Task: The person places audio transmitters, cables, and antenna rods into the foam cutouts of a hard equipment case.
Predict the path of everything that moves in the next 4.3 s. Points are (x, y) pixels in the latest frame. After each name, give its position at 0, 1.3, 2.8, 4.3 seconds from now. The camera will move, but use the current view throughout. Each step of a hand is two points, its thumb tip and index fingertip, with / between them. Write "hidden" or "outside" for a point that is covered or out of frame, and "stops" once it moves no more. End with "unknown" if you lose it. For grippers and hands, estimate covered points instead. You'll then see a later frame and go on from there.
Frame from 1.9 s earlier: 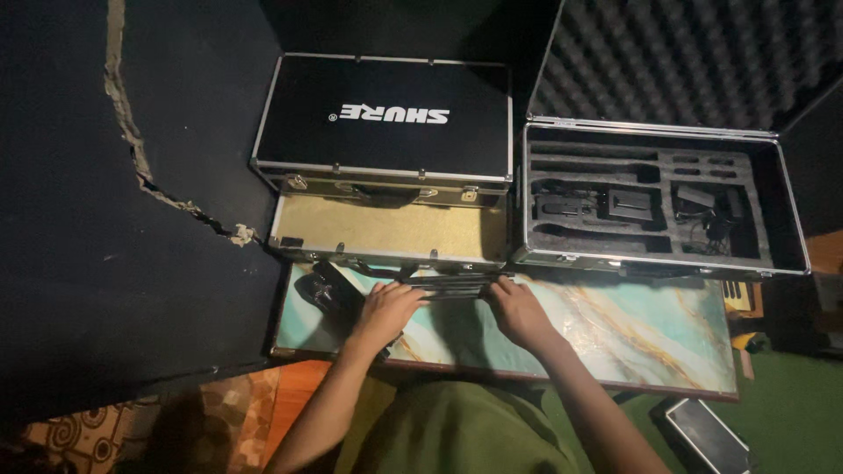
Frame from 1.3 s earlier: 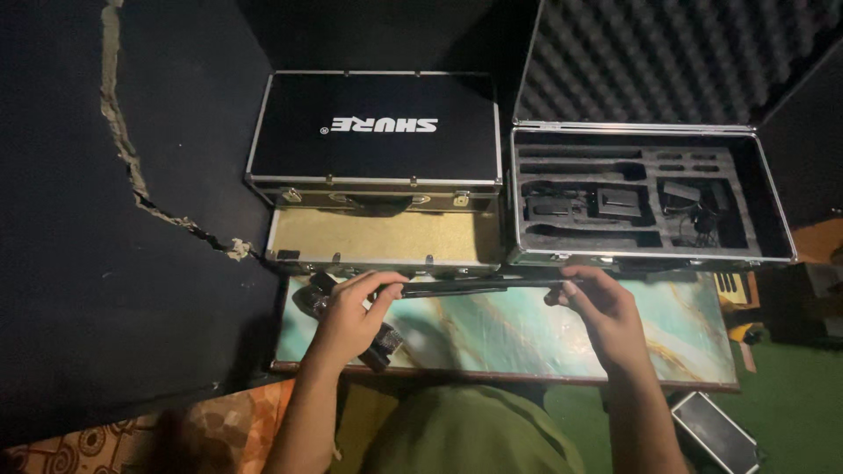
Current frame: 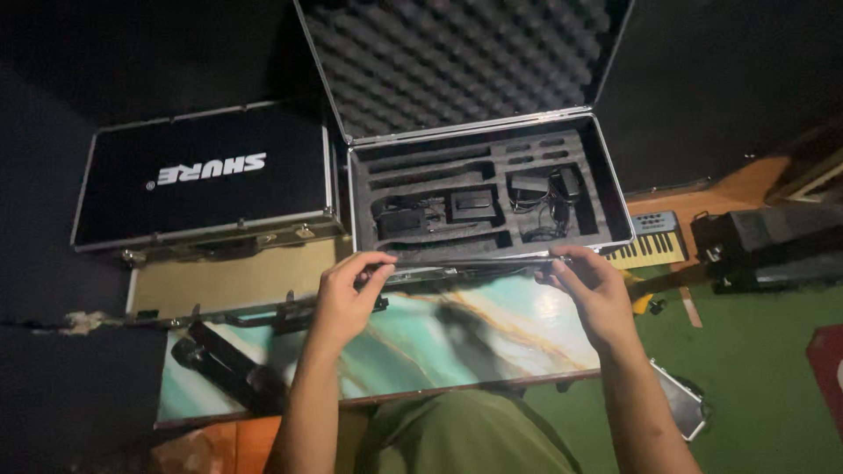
black antenna rod: (468, 261) (451, 198) (432, 159) (417, 161)
left hand: (389, 270)/(388, 260) (460, 198)/(458, 192) (387, 165)/(381, 165) (374, 221)/(364, 203)
right hand: (557, 268)/(553, 251) (471, 249)/(462, 229) (481, 155)/(474, 147) (463, 167)/(475, 145)

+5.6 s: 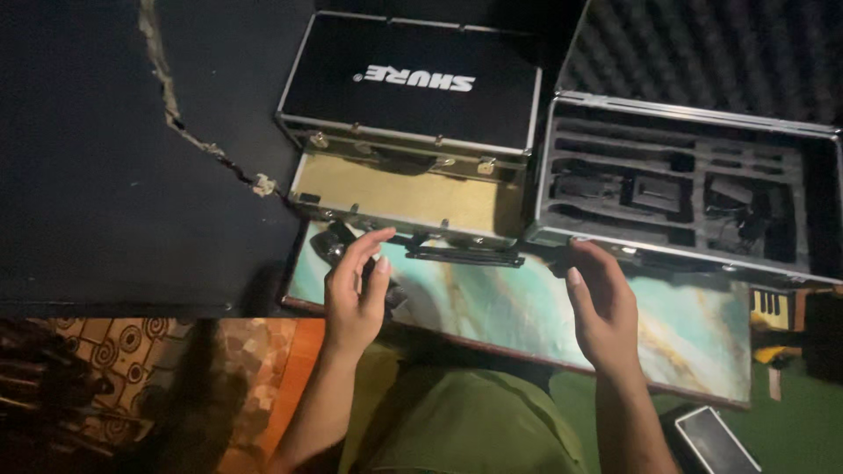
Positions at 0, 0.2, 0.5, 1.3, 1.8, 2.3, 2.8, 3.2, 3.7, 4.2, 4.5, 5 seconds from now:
black antenna rod: (464, 261) (464, 261) (464, 261) (457, 264) (461, 279) (496, 287) (539, 292) (601, 290) (706, 284) (731, 277) (690, 252) (690, 222)
left hand: (384, 259)/(386, 233) (368, 260)/(373, 239) (398, 257)/(396, 252) (409, 266)/(403, 259) (400, 273)/(395, 262) (418, 280)/(418, 267) (449, 268)/(454, 259) (518, 267)/(519, 255) (692, 297)/(690, 283) (768, 265)/(763, 258) (702, 234)/(701, 230) (631, 199)/(623, 195)
right hand: (568, 273)/(571, 245) (538, 279)/(541, 252) (518, 273)/(516, 267) (512, 277)/(517, 273) (539, 297)/(534, 293) (605, 318)/(605, 307) (650, 334)/(647, 324) (710, 332)/(705, 321) (809, 300)/(804, 293) (753, 294)/(756, 278) (718, 305)/(707, 286) (784, 247)/(778, 235)

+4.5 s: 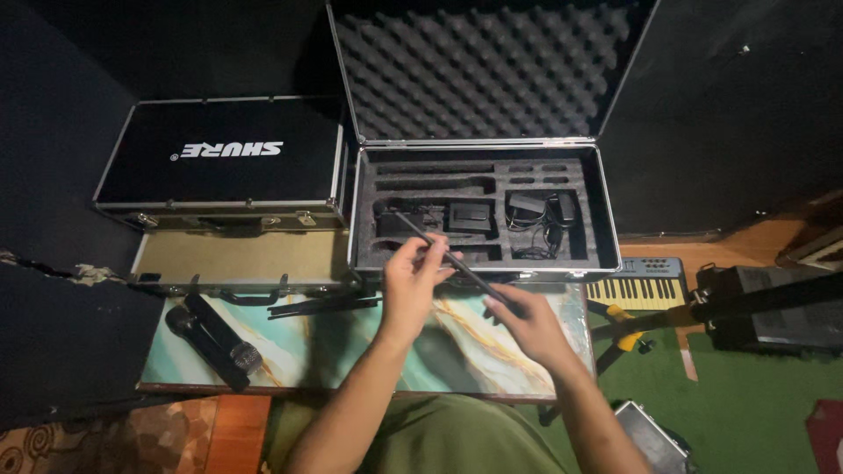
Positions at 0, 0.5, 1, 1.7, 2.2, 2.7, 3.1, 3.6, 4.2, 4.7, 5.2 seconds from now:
black antenna rod: (456, 262) (459, 235) (443, 177) (437, 172) (437, 163) stops
black antenna rod: hidden hidden hidden hidden hidden (324, 303) (324, 303) (331, 304) (338, 315) (332, 328) (310, 317)
left hand: (439, 247)/(444, 244) (393, 227)/(390, 224) (392, 175)/(387, 174) (390, 168)/(388, 167) (376, 173)/(374, 158) (230, 278)/(236, 266) (176, 305)/(176, 295) (281, 320)/(282, 309) (286, 325)/(295, 316) (277, 328)/(277, 325) (206, 318)/(216, 314)
right hand: (485, 304)/(483, 289) (525, 242)/(524, 232) (497, 191)/(497, 177) (480, 171)/(478, 165) (481, 189)/(480, 175) (442, 256)/(438, 243) (365, 282)/(367, 268) (355, 326)/(348, 304) (371, 327)/(363, 303) (363, 333)/(366, 323) (359, 326)/(361, 315)

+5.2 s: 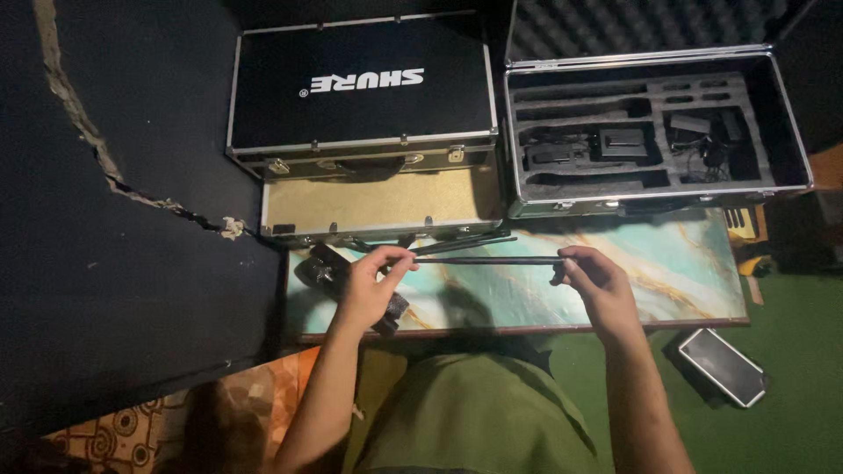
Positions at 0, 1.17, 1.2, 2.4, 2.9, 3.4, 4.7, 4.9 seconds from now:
black antenna rod: (485, 261) (611, 242) (618, 240) (629, 133) (596, 91) stops
left hand: (409, 263)/(412, 259) (570, 250)/(568, 240) (584, 250)/(580, 240) (596, 117)/(587, 114) (564, 85)/(549, 82) (553, 81)/(547, 79) (579, 91)/(557, 90) (573, 97)/(554, 96)
right hand: (566, 266)/(560, 255) (707, 235)/(693, 228) (713, 232)/(699, 224) (713, 135)/(704, 129) (668, 81)/(660, 70) (657, 88)/(653, 72) (646, 86)/(651, 81) (642, 87)/(650, 83)

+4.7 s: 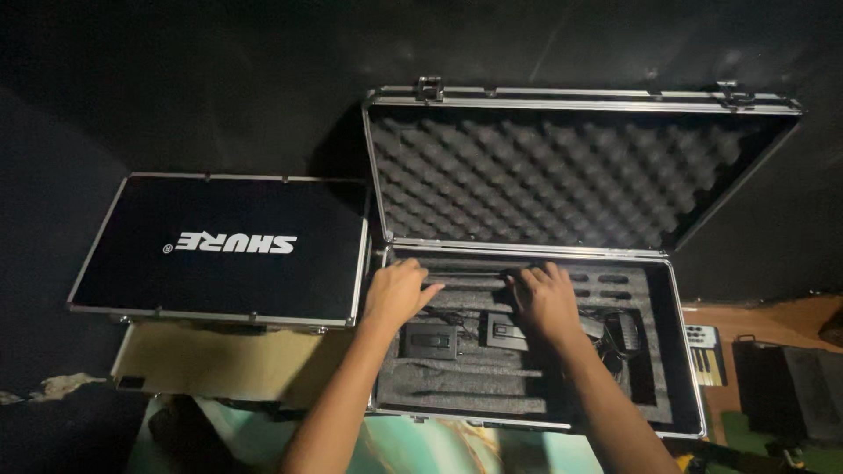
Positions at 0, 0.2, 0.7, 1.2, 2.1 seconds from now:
left hand: (440, 283)/(422, 276) (438, 284)/(422, 278) (441, 295)/(433, 275) outside/(436, 473) outside
right hand: (513, 282)/(520, 275) (508, 284)/(519, 277) (525, 311)/(541, 280) outside/(588, 450) outside

